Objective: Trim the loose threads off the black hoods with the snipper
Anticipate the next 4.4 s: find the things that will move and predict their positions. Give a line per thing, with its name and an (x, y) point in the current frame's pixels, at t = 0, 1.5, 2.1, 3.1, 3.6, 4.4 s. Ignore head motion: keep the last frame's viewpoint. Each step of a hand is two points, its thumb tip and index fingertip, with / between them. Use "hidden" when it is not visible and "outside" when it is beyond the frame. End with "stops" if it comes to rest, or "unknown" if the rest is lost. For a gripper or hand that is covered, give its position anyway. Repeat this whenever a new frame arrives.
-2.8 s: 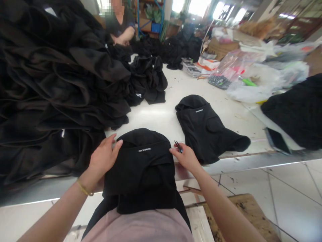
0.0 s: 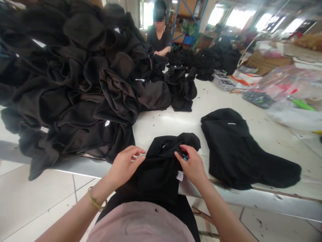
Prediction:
blue-handled thread snipper: (184, 155) (166, 162) (167, 164) (171, 166) (206, 148) hidden
black hood: (161, 168) (162, 164) (163, 165) (164, 165) (169, 160) (157, 164)
left hand: (144, 156)/(145, 156) (155, 159)/(155, 150) (155, 158)/(157, 150) (159, 163)/(156, 151) (161, 165)/(162, 154) (142, 145)/(140, 140)
right hand: (178, 152)/(180, 147) (164, 165)/(165, 162) (167, 166)/(166, 164) (169, 167)/(168, 166) (198, 147)/(201, 146) (198, 145)/(194, 143)

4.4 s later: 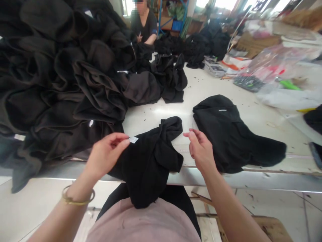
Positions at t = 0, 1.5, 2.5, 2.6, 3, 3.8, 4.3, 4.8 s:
blue-handled thread snipper: hidden (165, 150) (168, 151) (170, 152) (173, 149) (175, 145) (178, 144) (170, 153)
left hand: (131, 143)/(129, 138) (160, 151)/(162, 148) (160, 152)/(161, 155) (160, 153)/(160, 155) (160, 163)/(163, 163) (162, 153)/(161, 148) (163, 157)/(163, 144) (163, 157)/(162, 145)
right hand: (187, 136)/(185, 134) (166, 153)/(166, 152) (169, 154)/(169, 155) (170, 154)/(169, 154) (172, 152)/(171, 153) (168, 147)/(170, 144) (172, 146)/(172, 144) (170, 155)/(169, 154)

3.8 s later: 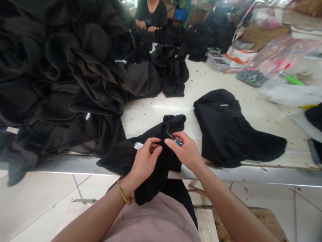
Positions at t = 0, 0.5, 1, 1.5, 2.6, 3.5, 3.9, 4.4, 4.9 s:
blue-handled thread snipper: (175, 139) (178, 138) (170, 147) (175, 138) (191, 174) (158, 152) (160, 148) (166, 166) (158, 162)
black hood: (151, 156) (151, 156) (152, 158) (152, 157) (161, 148) (158, 146) (161, 148) (164, 152) (163, 153)
left hand: (161, 147)/(161, 142) (162, 150)/(162, 138) (162, 151)/(161, 139) (164, 145)/(164, 132) (135, 147)/(132, 148) (134, 153)/(131, 148) (136, 156)/(133, 144) (145, 159)/(145, 148) (146, 160)/(147, 149)
right hand: (167, 140)/(170, 138) (172, 140)/(171, 138) (169, 149)/(169, 148) (175, 144)/(173, 142) (183, 175)/(182, 169) (152, 157)/(153, 149) (152, 156)/(153, 152) (161, 166)/(160, 155) (158, 165)/(157, 161)

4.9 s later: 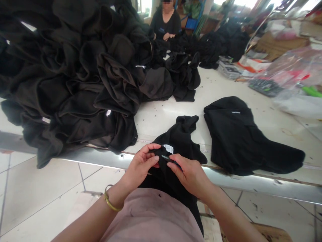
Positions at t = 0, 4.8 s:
blue-handled thread snipper: (170, 161) (227, 131)
black hood: (176, 152) (169, 157)
right hand: (171, 163)/(169, 160) (209, 130)/(211, 132)

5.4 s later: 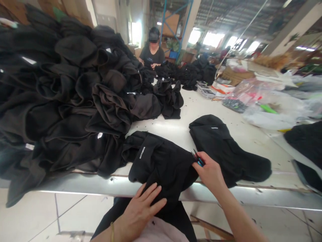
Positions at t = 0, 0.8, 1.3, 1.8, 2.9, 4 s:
blue-handled thread snipper: (198, 159) hidden hidden (263, 157) (211, 170) (319, 171)
black hood: (161, 165) (162, 177) (172, 165) (180, 156) (157, 177) (228, 170)
left hand: (148, 207)/(167, 200) (136, 165)/(144, 153) unknown

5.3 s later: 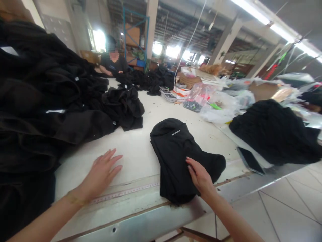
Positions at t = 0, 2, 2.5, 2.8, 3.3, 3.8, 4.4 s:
blue-handled thread snipper: hidden (141, 180) (173, 174) (157, 206) (141, 188) (106, 224) (97, 228)
black hood: hidden (113, 186) (94, 195) (94, 218) (91, 220) (84, 226) (84, 226)
left hand: (118, 166)/(120, 157) (57, 181)/(68, 169) outside/(20, 197) outside/(48, 228) (84, 218)/(85, 220) (84, 222)/(85, 219) (83, 224)/(86, 225)
right hand: (190, 168)/(185, 161) (136, 179)/(138, 171) (158, 170)/(162, 166) (144, 202)/(148, 195) (132, 189)/(137, 174) (97, 233)/(104, 211) (94, 236)/(100, 239)

